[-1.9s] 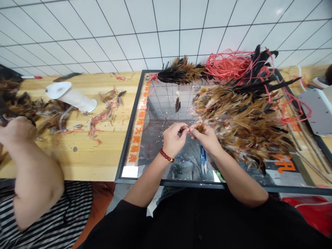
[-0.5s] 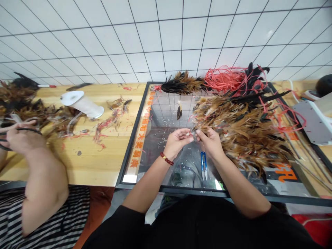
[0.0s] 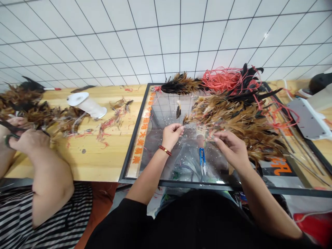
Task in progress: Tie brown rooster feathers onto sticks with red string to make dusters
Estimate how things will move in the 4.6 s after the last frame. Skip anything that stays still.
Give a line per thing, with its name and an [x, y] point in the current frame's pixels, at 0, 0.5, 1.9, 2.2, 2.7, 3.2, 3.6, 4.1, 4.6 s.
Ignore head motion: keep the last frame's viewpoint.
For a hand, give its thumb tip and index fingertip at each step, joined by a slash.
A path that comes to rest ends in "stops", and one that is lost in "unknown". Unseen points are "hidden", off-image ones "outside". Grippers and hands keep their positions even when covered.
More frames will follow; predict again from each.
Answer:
left hand: [185, 126]/[183, 127] [194, 121]/[190, 111] [142, 165]/[135, 160] [143, 166]/[138, 161] [143, 164]/[138, 158] [146, 162]/[142, 154] [147, 160]/[142, 152] [185, 130]/[192, 129] [152, 115]/[149, 115]
right hand: [214, 139]/[213, 136] [240, 168]/[239, 165] [252, 169]/[253, 165] [252, 169]/[253, 165] [250, 170]/[251, 165] [205, 162]/[199, 160] [200, 166]/[199, 160] [188, 146]/[183, 136] [184, 164]/[175, 159]

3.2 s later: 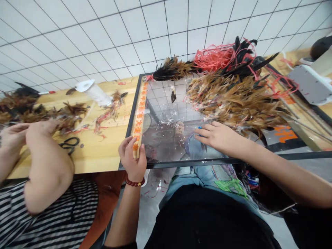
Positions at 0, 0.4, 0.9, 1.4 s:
left hand: [143, 145]/[138, 138] [144, 143]/[138, 136] [178, 102]/[186, 105] [147, 104]/[145, 105]
right hand: [204, 138]/[198, 138] [200, 144]/[199, 139] [183, 121]/[178, 112] [182, 143]/[173, 138]

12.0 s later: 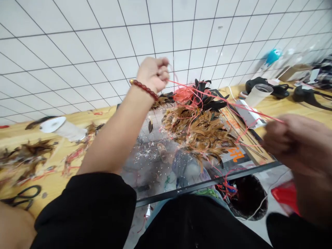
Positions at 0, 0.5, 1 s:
long red string: [224, 100] [224, 122] [252, 114]
left hand: [160, 62]/[158, 56] [143, 63]/[141, 56] [272, 121]/[273, 117]

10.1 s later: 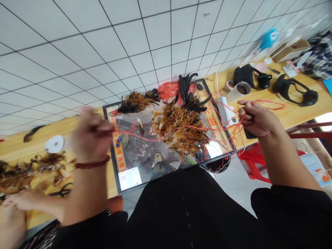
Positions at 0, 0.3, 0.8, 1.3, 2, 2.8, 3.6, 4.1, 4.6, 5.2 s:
long red string: [189, 127] [213, 118] [173, 44] [223, 125] [206, 143] [195, 153] [211, 139] [208, 133] [213, 135] [209, 141]
left hand: [121, 107]/[122, 111] [206, 115]/[204, 120] unknown
right hand: [243, 106]/[239, 104] [234, 103]/[227, 103] [248, 138]/[246, 127] [222, 140]/[216, 139] [259, 144]/[252, 142] [199, 156]/[196, 153] [223, 123]/[220, 125] [210, 128]/[213, 130] [219, 129]/[221, 128] [222, 142]/[221, 143]

